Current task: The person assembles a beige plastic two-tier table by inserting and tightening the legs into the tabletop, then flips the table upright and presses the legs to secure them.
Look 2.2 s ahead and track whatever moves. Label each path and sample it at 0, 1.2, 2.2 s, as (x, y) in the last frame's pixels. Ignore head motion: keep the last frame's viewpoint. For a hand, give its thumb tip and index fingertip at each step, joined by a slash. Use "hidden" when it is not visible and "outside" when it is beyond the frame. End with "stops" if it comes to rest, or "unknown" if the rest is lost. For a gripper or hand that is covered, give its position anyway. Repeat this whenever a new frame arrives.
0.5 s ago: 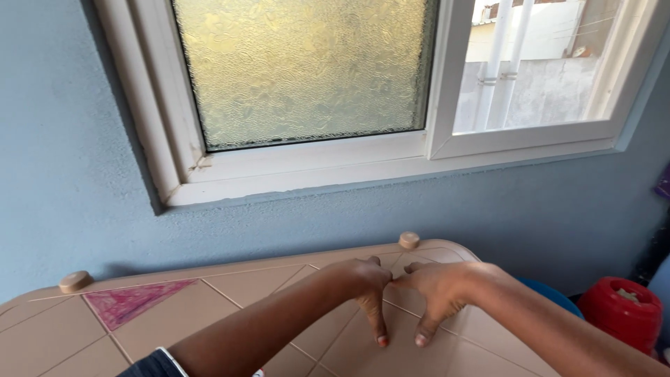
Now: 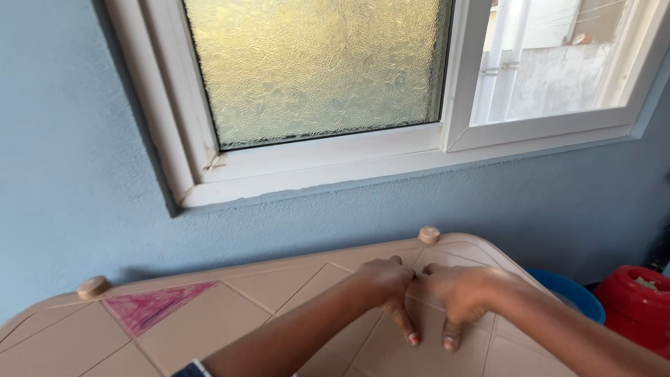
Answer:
left hand: (408, 346)/(408, 283) outside/(337, 322) outside/(260, 331)
right hand: (458, 350)/(419, 291) outside/(347, 321) outside/(286, 348)

